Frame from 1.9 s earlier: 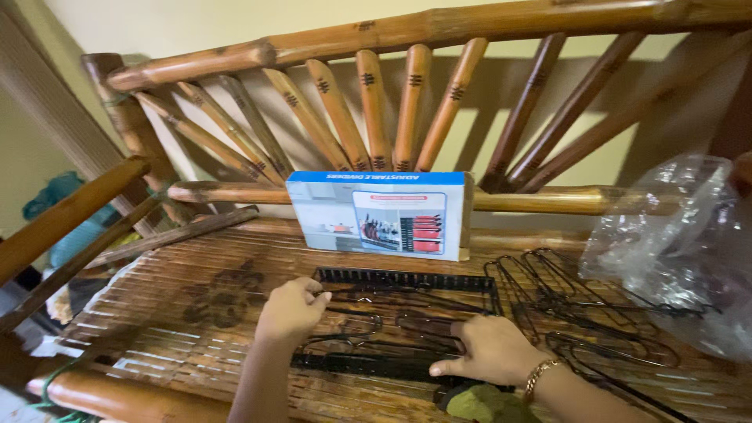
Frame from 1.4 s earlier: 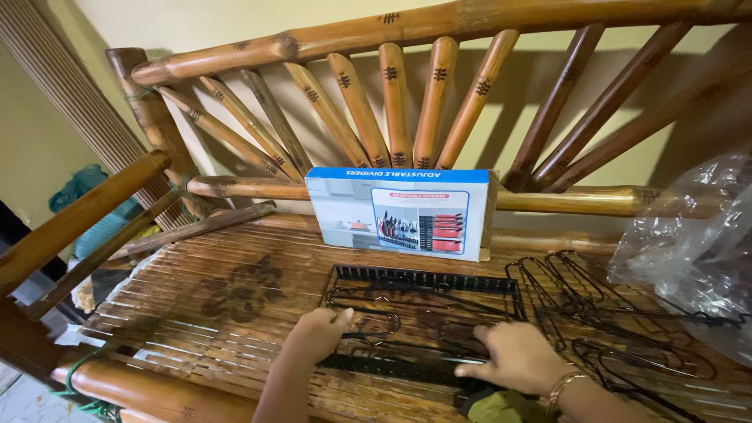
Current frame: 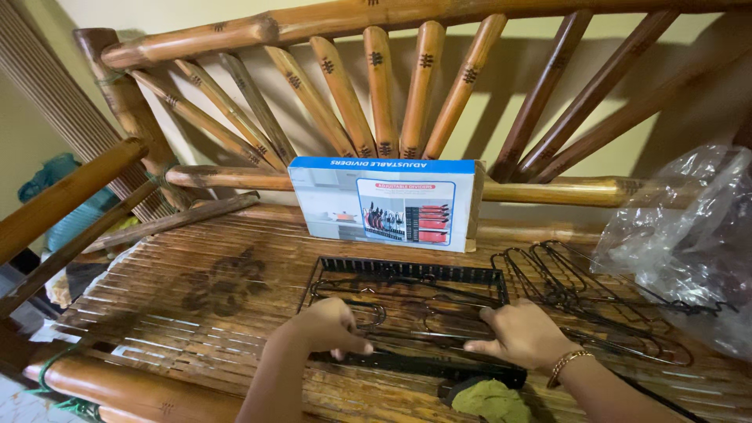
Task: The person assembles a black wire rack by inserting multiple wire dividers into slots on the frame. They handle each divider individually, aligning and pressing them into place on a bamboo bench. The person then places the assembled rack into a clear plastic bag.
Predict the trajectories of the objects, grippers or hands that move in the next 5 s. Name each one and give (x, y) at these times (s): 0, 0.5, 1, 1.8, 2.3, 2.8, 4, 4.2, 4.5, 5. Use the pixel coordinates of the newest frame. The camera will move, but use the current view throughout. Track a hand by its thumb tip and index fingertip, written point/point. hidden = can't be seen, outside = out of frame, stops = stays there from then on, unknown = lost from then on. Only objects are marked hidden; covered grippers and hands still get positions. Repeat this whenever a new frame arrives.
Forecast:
black wire rack frame: (402, 320) (402, 320) (402, 320) (402, 320) (419, 321) (414, 317) (412, 322) stops
black wire divider: (405, 320) (412, 321) (412, 321) (424, 318) (434, 322) (431, 320) hidden hidden hidden hidden
black wire divider: (629, 352) (629, 352) (629, 352) (629, 352) (629, 352) (629, 352) (629, 352) (632, 366) (627, 367) (650, 360)
left hand: (364, 354)/(344, 348) (370, 333)/(345, 348) (372, 348)/(345, 347) (373, 353)/(350, 354) (363, 335)/(350, 342) (369, 367)/(375, 366) (442, 327)/(429, 293) (438, 321)/(425, 286) (439, 304)/(424, 266) (439, 305)/(428, 272)
right hand: (466, 352)/(500, 335) (469, 345)/(499, 329) (466, 361)/(489, 332) (479, 330)/(490, 336) (493, 331)/(507, 323) (436, 373)/(413, 348) (593, 375)/(602, 319) (627, 403)/(609, 339) (637, 407)/(643, 349) (669, 367)/(665, 368)

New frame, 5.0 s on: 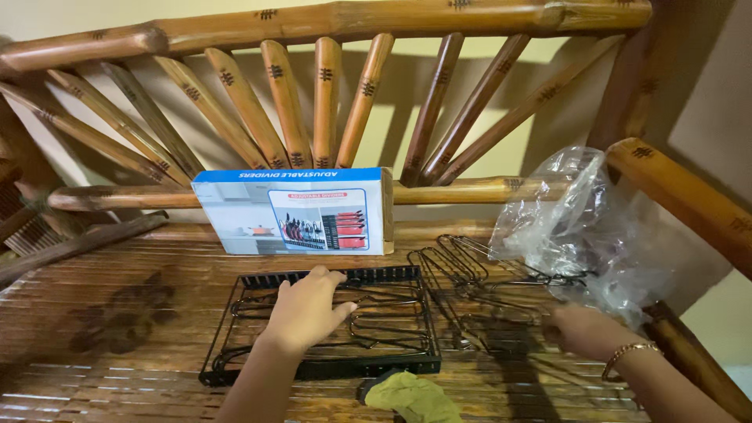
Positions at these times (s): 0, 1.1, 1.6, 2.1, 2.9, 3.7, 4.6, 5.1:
green cloth: (411, 397) (411, 397) (411, 397) (402, 323) (324, 319) (369, 300) (417, 265) (436, 267)
black wire divider: (517, 329) (418, 256) (346, 312) (311, 294) (311, 265) (282, 313) (308, 282) (283, 263)
left hand: (350, 308)/(340, 278) (299, 231)/(361, 244) (301, 248)/(314, 238) (293, 240)/(299, 235) (247, 225)/(265, 236) (315, 247)/(320, 253) (310, 222)/(325, 227) (177, 235)/(213, 233)
right hand: (549, 335)/(548, 336) (488, 227)/(468, 226) (414, 319)/(433, 288) (419, 310)/(415, 304) (351, 348)/(324, 325) (387, 306)/(350, 292) (425, 254)/(427, 242) (425, 236)/(418, 236)

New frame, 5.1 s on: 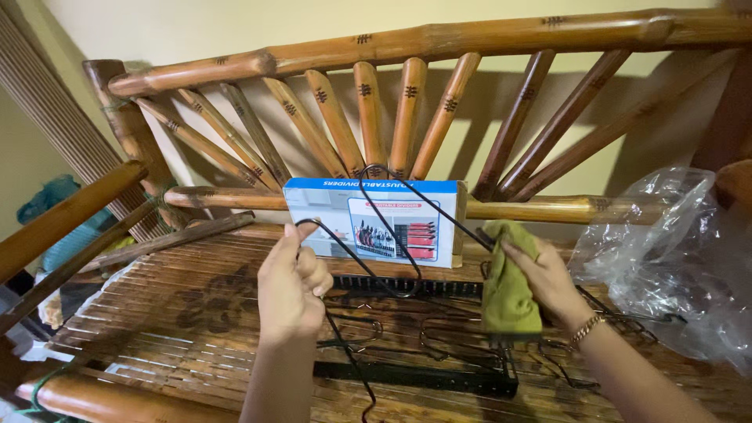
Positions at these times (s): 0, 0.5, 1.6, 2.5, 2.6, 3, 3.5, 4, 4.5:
green cloth: (510, 282) (579, 222) (477, 272) hidden hidden hidden hidden hidden hidden
black wire divider: (382, 261) (417, 274) (364, 232) (321, 275) (315, 286) (370, 322) (362, 328) (373, 334) (374, 334)
left hand: (289, 229)/(316, 229) (396, 290)/(370, 315) (340, 251)/(335, 278) (287, 273)/(270, 296) (298, 287)/(283, 307) (305, 302)/(311, 322) (272, 291)/(279, 309) (285, 310)/(285, 344) (307, 331)/(298, 348)
right hand: (505, 250)/(496, 249) (607, 221)/(604, 222) (505, 304)/(490, 265) (469, 363)/(475, 314) (460, 342)/(470, 270) (392, 381)/(405, 373) (404, 366)/(420, 372) (396, 386)/(413, 379) (386, 381)/(395, 374)

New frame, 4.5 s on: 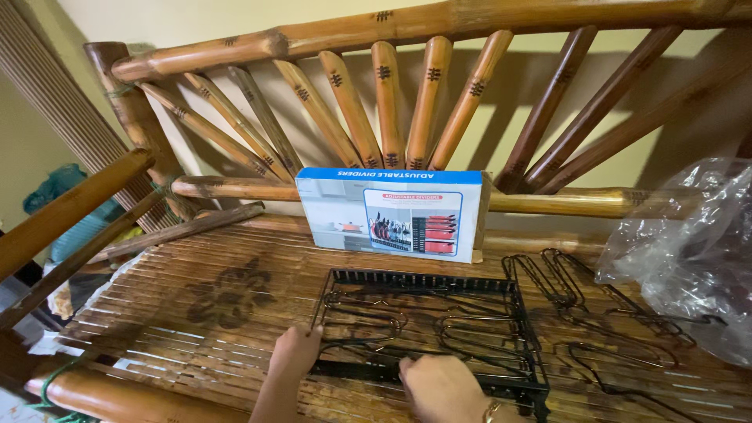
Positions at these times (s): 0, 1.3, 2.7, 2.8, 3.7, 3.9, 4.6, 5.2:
black wire divider: (613, 364) (613, 364) (613, 364) (613, 364) (625, 369) (618, 344) (606, 335) (576, 330)
left hand: (320, 326)/(310, 343) (330, 338)/(305, 342) (411, 394)/(400, 322) (415, 391)/(393, 319) (461, 329)/(445, 274) (465, 325)/(451, 271) (474, 325)/(461, 277) (462, 327)/(449, 275)
right hand: (406, 384)/(414, 376) (402, 364)/(409, 360) (439, 387)/(424, 356) (440, 387)/(426, 358) (601, 405)/(617, 402) (604, 372)/(622, 377) (581, 395)/(592, 319) (571, 350)/(587, 296)

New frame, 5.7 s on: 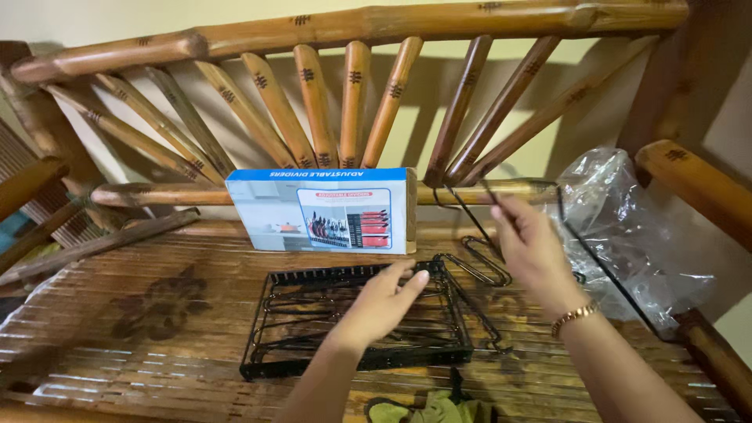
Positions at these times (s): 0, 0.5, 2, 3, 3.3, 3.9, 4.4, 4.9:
green cloth: (430, 410) (430, 410) (493, 229) (406, 278) (396, 313) (480, 232) (478, 232) (437, 261)
black wire divider: (517, 229) (466, 227) (436, 261) (394, 247) (393, 250) (398, 186) (416, 221) (379, 216)
left hand: (426, 276)/(411, 259) (381, 263)/(375, 280) (368, 274)/(340, 286) (317, 261)/(290, 288) (332, 272)/(305, 286) (284, 235)/(271, 269) (328, 256)/(328, 282) (315, 237)/(317, 279)
right hand: (494, 215)/(483, 207) (489, 207)/(485, 199) (501, 221)/(511, 214) (449, 269)/(429, 253) (427, 312)/(419, 319) (514, 212)/(486, 223) (478, 208)/(469, 209) (431, 247)/(428, 248)

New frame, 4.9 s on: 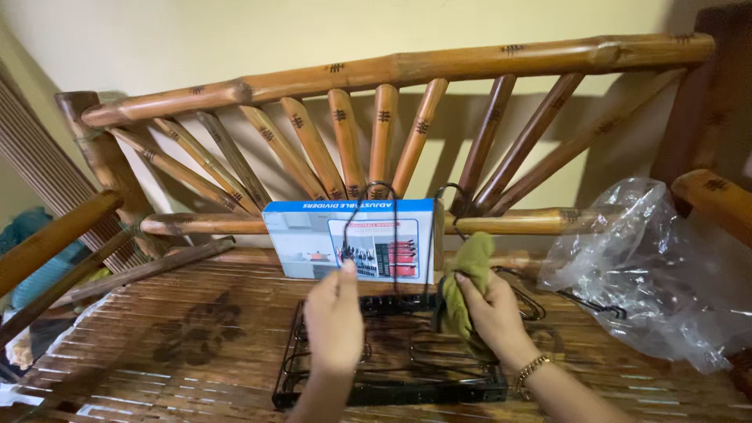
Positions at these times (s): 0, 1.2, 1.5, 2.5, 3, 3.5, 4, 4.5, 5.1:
green cloth: (466, 291) (514, 277) (489, 281) (382, 355) (365, 394) outside stops
black wire divider: (411, 247) (320, 229) (312, 219) (307, 208) (280, 187) (336, 317) (448, 350) (510, 261) (395, 300)
left hand: (349, 264)/(350, 304) (289, 257)/(297, 289) (283, 251)/(291, 283) (295, 244)/(312, 276) (265, 247)/(285, 281) (325, 275)/(320, 286) (415, 341)/(395, 351) (265, 288)/(240, 276) (369, 303)/(374, 298)
right hand: (461, 276)/(457, 277) (534, 247)/(510, 256) (505, 257)/(483, 266) (393, 342)/(379, 330) (395, 409)/(382, 382) (470, 325)/(487, 288) (518, 363)/(442, 340) (488, 354)/(486, 257) (416, 311)/(412, 313)

